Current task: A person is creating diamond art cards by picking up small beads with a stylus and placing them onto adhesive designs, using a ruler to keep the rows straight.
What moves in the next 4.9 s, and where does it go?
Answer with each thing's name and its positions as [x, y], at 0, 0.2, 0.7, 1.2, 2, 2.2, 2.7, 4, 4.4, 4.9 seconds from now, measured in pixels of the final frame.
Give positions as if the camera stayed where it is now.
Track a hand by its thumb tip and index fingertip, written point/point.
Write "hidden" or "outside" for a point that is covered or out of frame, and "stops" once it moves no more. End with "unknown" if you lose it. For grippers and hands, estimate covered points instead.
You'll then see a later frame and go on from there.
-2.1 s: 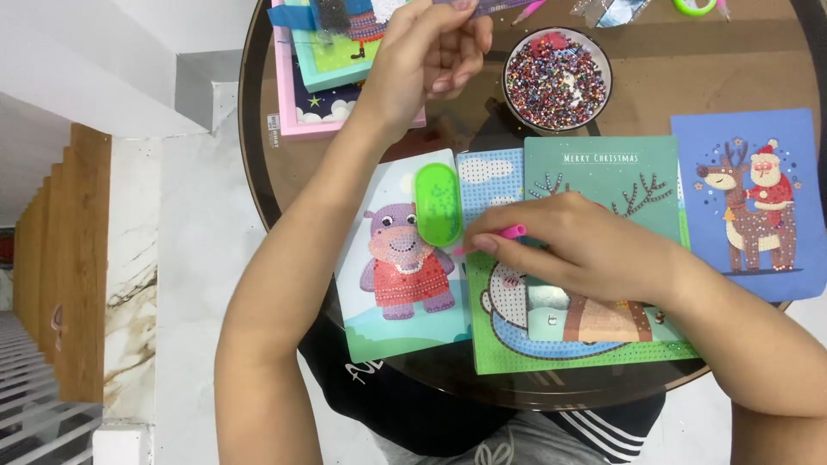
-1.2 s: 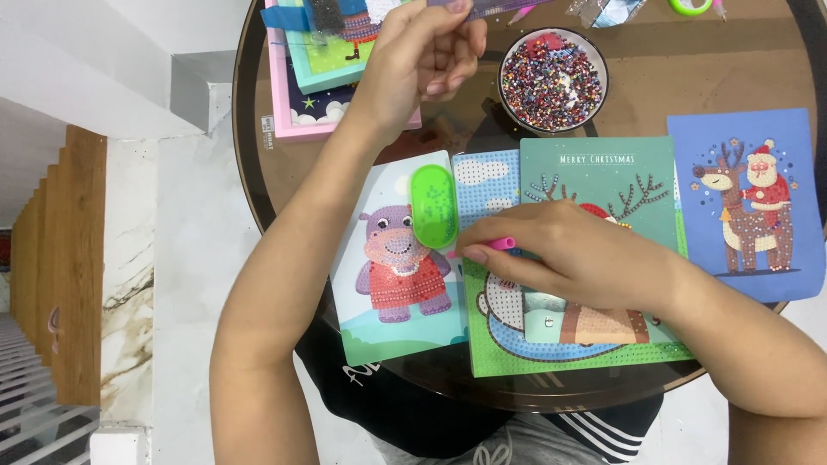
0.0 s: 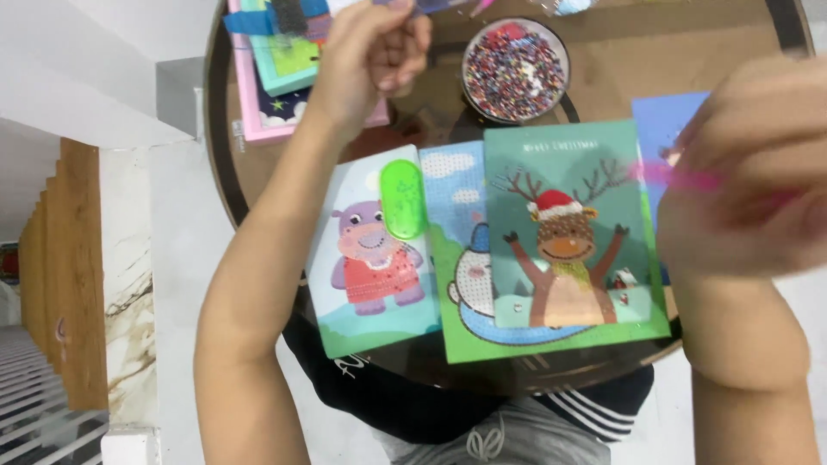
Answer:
translucent purple ruler: [437, 4] [453, 5] [709, 43] [732, 34] [729, 35] [736, 39] [718, 32] outside outside outside
pink stylus pen: [704, 182] [797, 129] [702, 56] [599, 142] [597, 145] [599, 136] [631, 113] [697, 21] [702, 21] [664, 39]
left hand: [410, 7]/[424, 50] [417, 10]/[423, 55] [479, 72]/[479, 114] [503, 99]/[495, 154] [515, 102]/[497, 158] [526, 103]/[508, 162] [509, 88]/[518, 137] outside/[438, 31] outside/[440, 32] [406, 2]/[440, 38]
right hand: outside/[719, 188] [801, 100]/[704, 87] [726, 48]/[665, 47] [576, 160]/[562, 136] [571, 164]/[554, 136] [574, 151]/[559, 122] [617, 133]/[591, 100] [695, 20]/[683, 62] [695, 14]/[685, 68] [654, 32]/[646, 78]

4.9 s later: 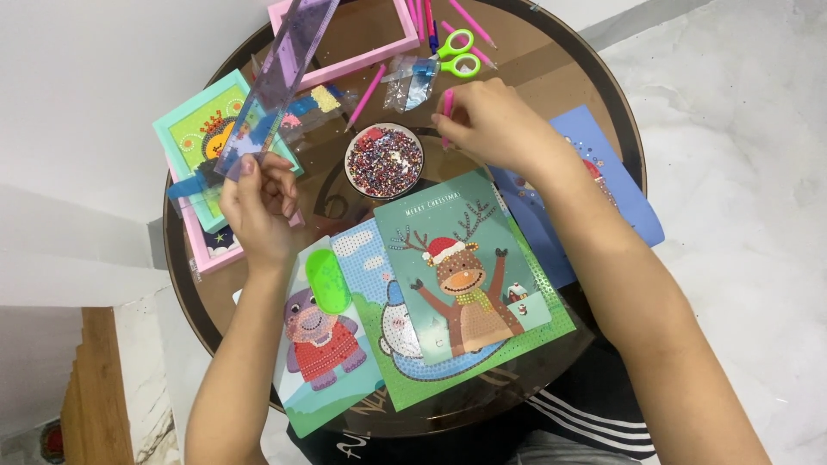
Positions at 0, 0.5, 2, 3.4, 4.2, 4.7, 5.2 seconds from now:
translucent purple ruler: [283, 67] [286, 65] [289, 66] [278, 87] [287, 88] [298, 94] [295, 96]
pink stylus pen: [447, 119] [456, 112] [442, 115] [547, 219] [575, 283] [563, 291] [550, 293]
left hand: [248, 162]/[288, 169] [248, 161]/[288, 169] [251, 161]/[291, 170] [246, 167]/[291, 170] [255, 170]/[295, 177] [261, 173]/[298, 182] [259, 172]/[297, 186]
right hand: [438, 117]/[450, 144] [451, 110]/[467, 126] [431, 115]/[439, 134] [544, 202]/[522, 224] [538, 285]/[546, 282] [528, 287]/[531, 287] [519, 290]/[520, 291]

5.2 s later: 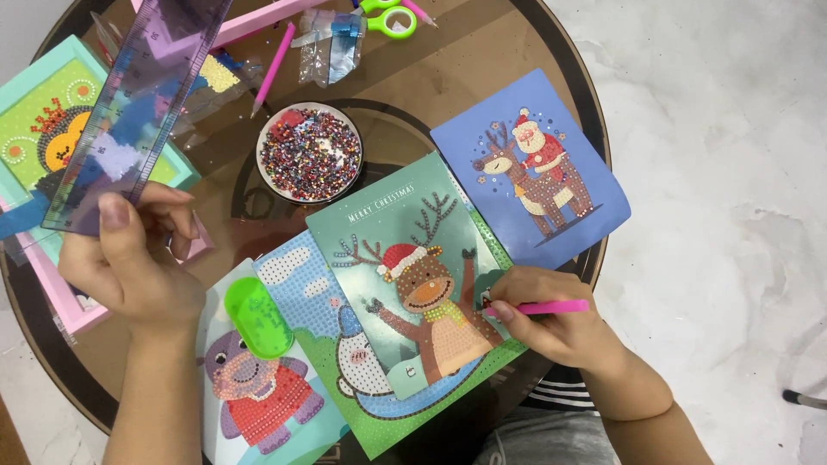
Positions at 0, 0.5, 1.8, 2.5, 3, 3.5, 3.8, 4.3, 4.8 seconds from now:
translucent purple ruler: [152, 74] [157, 73] [160, 71] [160, 63] [162, 63] [166, 65] [166, 63] [15, 12] hidden
pink stylus pen: [535, 307] [533, 309] [530, 308] [531, 307] [530, 307] [531, 309] [559, 320] [577, 337] [577, 343]
left hand: [111, 201]/[185, 206] [115, 201]/[183, 205] [115, 199]/[189, 205] [117, 199]/[191, 196] [118, 198]/[191, 198] [118, 195]/[188, 199] [121, 193]/[190, 198] [17, 218]/[103, 187] outside
right hand: [499, 307]/[499, 306] [497, 307]/[499, 309] [496, 307]/[493, 306] [498, 305]/[495, 309] [497, 306]/[495, 308] [497, 307]/[498, 311] [521, 317]/[514, 319] [551, 340]/[527, 317] [564, 369]/[528, 333]

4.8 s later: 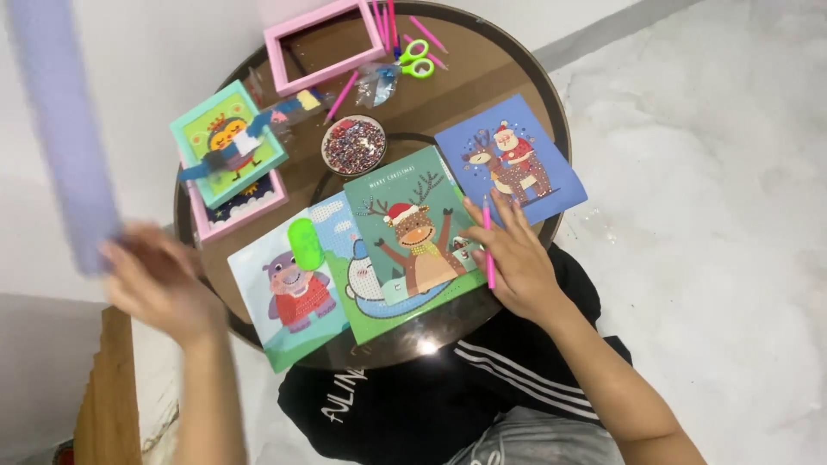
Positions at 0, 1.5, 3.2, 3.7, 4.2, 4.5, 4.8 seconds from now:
translucent purple ruler: [62, 116] [265, 206] hidden [257, 178] [282, 170] [279, 182] [237, 194]
pink stylus pen: [488, 243] [500, 247] outside [549, 290] [422, 119] [360, 34] [361, 61]
left hand: [109, 249]/[164, 243] [256, 346]/[297, 323] unknown
right hand: [473, 253]/[460, 239] [484, 263]/[487, 256] outside [511, 330]/[536, 309] outside/[383, 12] [339, 23]/[331, 56] [347, 78]/[336, 75]

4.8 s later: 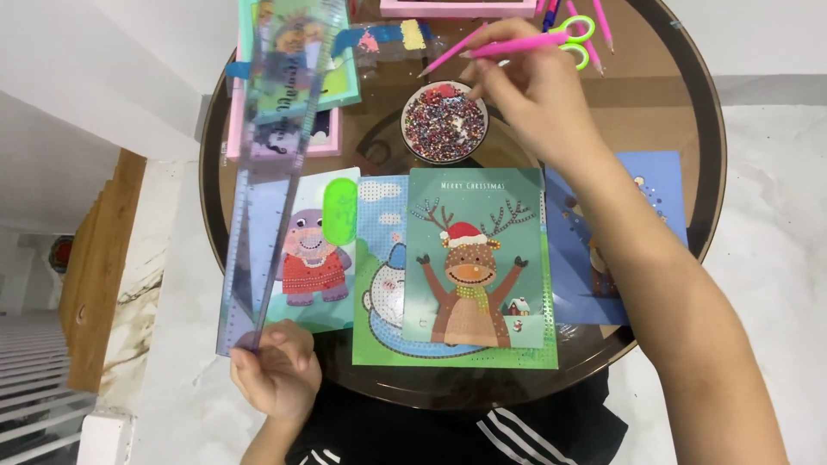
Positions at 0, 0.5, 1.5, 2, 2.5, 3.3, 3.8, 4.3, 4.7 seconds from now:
translucent purple ruler: [275, 149] [324, 162] [331, 159] [318, 161] [315, 162] [310, 160] stops
pink stylus pen: [514, 45] [456, 107] [485, 73] [503, 61] [510, 50] [512, 59] [511, 63] [508, 66] [510, 71]
right hand: [481, 61]/[469, 50] [490, 85]/[469, 71] [491, 43]/[486, 50] [501, 41]/[504, 51] [510, 45]/[511, 49] [510, 45]/[510, 53] [510, 45]/[508, 55] [506, 52]/[503, 62] [508, 54]/[505, 62]

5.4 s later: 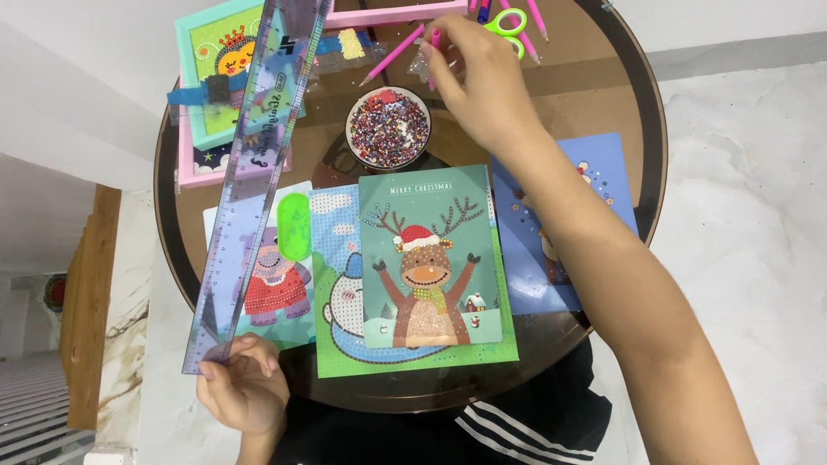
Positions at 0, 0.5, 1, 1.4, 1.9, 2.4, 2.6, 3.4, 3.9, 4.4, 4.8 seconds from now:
translucent purple ruler: [252, 177] [250, 168] [247, 159] [250, 159] [247, 160] [186, 182] [135, 206] [164, 226] [120, 212] [160, 166] [164, 169]
pink stylus pen: [433, 61] [431, 59] [430, 60] [431, 59] [429, 52] [363, 105] [345, 157] [277, 245] [279, 240] [283, 237] [285, 239]
left hand: [207, 366]/[252, 343] [205, 367]/[252, 343] [205, 363]/[251, 339] [209, 362]/[251, 338] [205, 361]/[248, 339] [188, 368]/[228, 342] [183, 369]/[210, 336] [186, 388]/[211, 355] [141, 336]/[184, 307] [168, 271]/[212, 240] [175, 265]/[222, 252]
right hand: [430, 47]/[427, 52] [425, 55]/[421, 59] [426, 60]/[425, 65] [426, 55]/[429, 63] [425, 47]/[416, 43] [365, 90]/[358, 81] [344, 145]/[340, 138] [290, 254]/[277, 240] [293, 248]/[279, 234] stops

